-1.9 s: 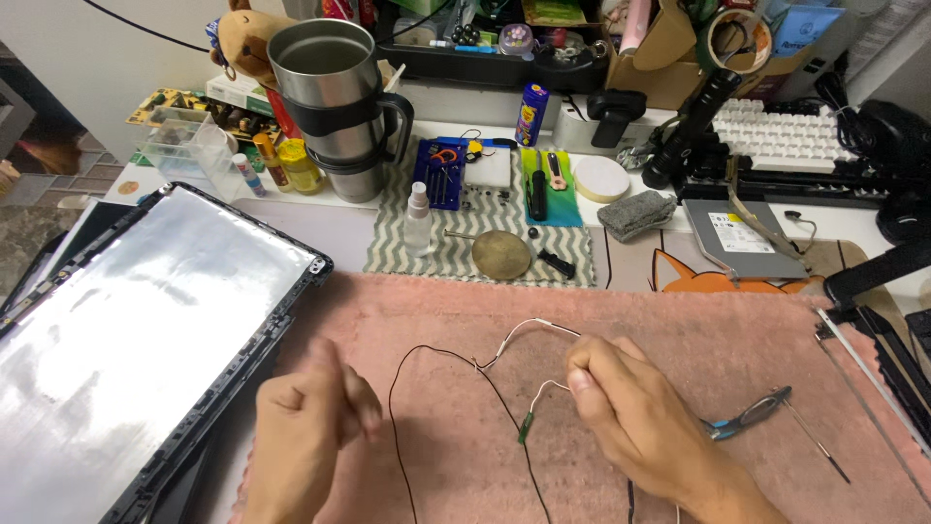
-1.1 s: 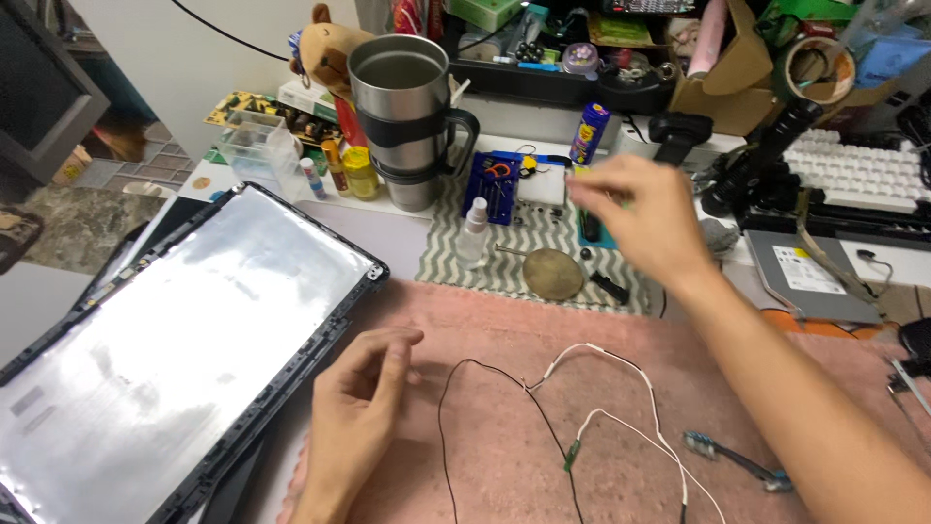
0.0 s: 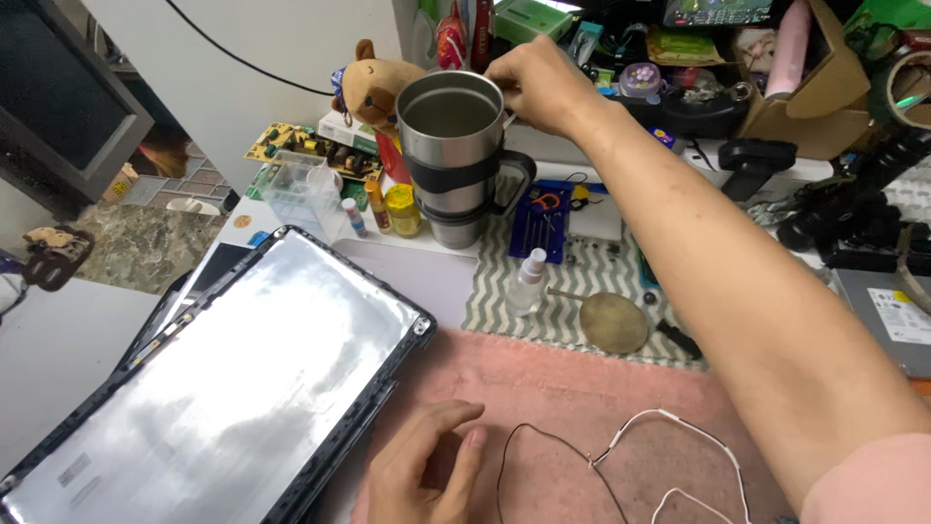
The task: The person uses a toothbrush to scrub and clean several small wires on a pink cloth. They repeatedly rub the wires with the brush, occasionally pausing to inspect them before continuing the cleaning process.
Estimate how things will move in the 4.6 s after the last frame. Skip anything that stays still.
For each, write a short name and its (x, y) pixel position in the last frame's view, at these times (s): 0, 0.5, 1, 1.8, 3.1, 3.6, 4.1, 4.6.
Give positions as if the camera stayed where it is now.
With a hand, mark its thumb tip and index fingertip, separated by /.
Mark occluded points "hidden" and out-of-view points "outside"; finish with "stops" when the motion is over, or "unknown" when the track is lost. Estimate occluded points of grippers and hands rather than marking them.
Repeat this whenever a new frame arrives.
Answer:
thin black and white wires: (618, 463) (618, 463) (618, 463) (618, 463) (660, 503) (683, 492) outside (639, 517)
left hand: (480, 428)/(480, 415) (471, 419)/(476, 410) (474, 421)/(478, 409) (475, 430)/(480, 410) (683, 459)/(715, 414) (753, 490)/(728, 489) outside (661, 513)/(704, 499)
right hand: (507, 83)/(493, 103) (511, 99)/(473, 74) (502, 107)/(508, 107) (519, 113)/(514, 122) outside outside (770, 504)/(775, 505) (738, 500)/(736, 505)

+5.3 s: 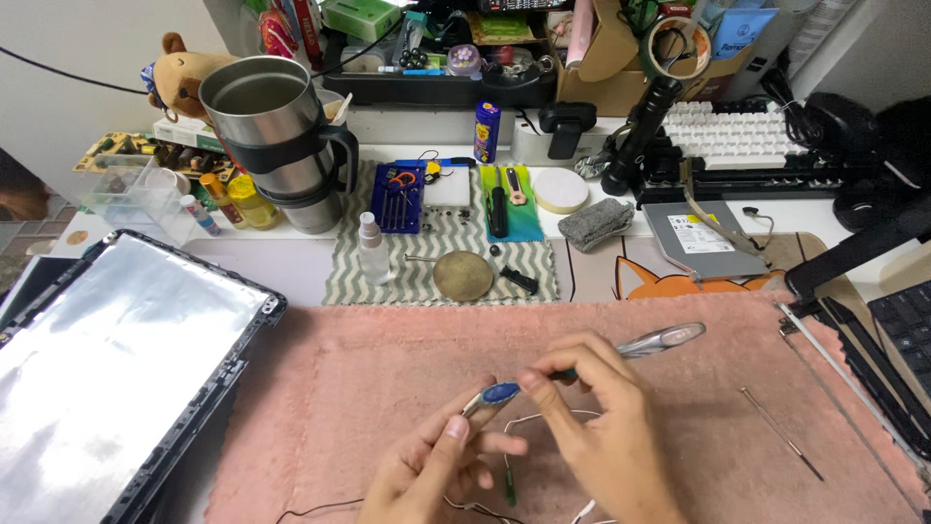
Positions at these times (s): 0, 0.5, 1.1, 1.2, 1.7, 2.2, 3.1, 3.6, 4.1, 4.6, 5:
blue and clear toothbrush: (594, 364) (589, 361) (641, 370) (624, 379) (586, 392) (636, 393) (615, 422) (627, 411) (596, 426) (604, 415) (592, 421)
thin black and white wires: (502, 444) (502, 450) (497, 443) (500, 444) (495, 454) (483, 466) (511, 437) (509, 429) (505, 414) (490, 433) (493, 414)
left hand: (466, 424)/(491, 381) (466, 425)/(499, 384) (444, 433)/(479, 399) (438, 436)/(473, 403) (458, 489)/(504, 447) (443, 432)/(482, 424) (470, 452)/(491, 396) (473, 469)/(490, 394) (472, 445)/(495, 405) (484, 460)/(508, 412) (480, 455)/(499, 398)
right hand: (526, 373)/(531, 384) (528, 372)/(530, 378) (577, 386)/(571, 389) (549, 464)/(546, 383) (525, 441)/(518, 449) (546, 421)/(543, 401) (523, 423)/(527, 411) (539, 411)/(542, 401) (514, 440)/(515, 430) (518, 424)/(518, 411) (511, 433)/(512, 420)

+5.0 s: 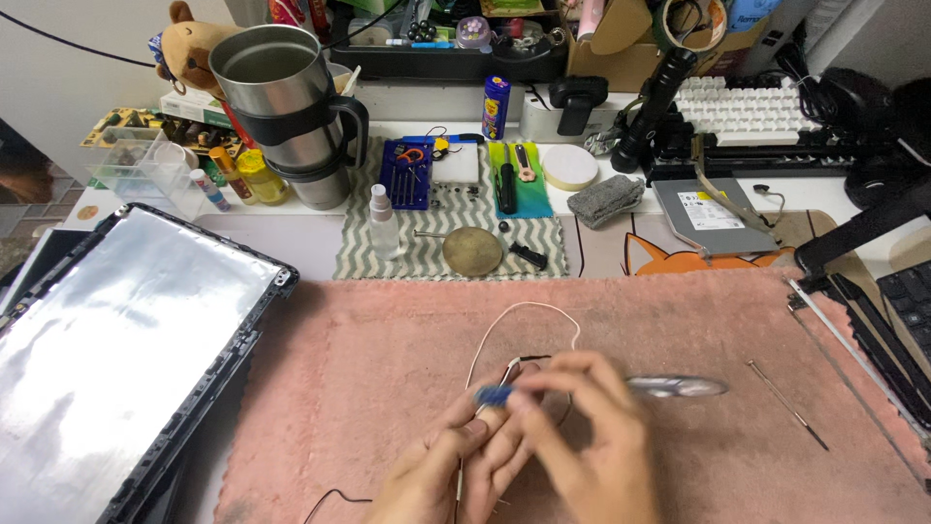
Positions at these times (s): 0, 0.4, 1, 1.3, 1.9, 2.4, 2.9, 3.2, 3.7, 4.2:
blue and clear toothbrush: (599, 389) (635, 374) (620, 376) (614, 367) (623, 372) (620, 375) (626, 375) (671, 353) (635, 361) (633, 384)
thin black and white wires: (500, 386) (502, 399) (495, 405) (490, 412) (493, 402) (492, 404) (493, 409) (489, 405) (500, 430) (475, 408)
left hand: (488, 424)/(506, 370) (496, 439)/(518, 374) (492, 466)/(520, 375) (475, 446)/(515, 382) (489, 430)/(494, 365) (490, 433)/(488, 352) (488, 437)/(486, 353) (466, 451)/(471, 369) (468, 488)/(497, 408) (466, 436)/(502, 384)
right hand: (520, 400)/(520, 389) (552, 376)/(549, 364) (537, 398)/(532, 387) (541, 393)/(534, 381) (538, 382)/(536, 372) (534, 395)/(534, 381) (543, 395)/(540, 380) (604, 370)/(608, 322) (567, 392)/(532, 391) (546, 410)/(540, 403)

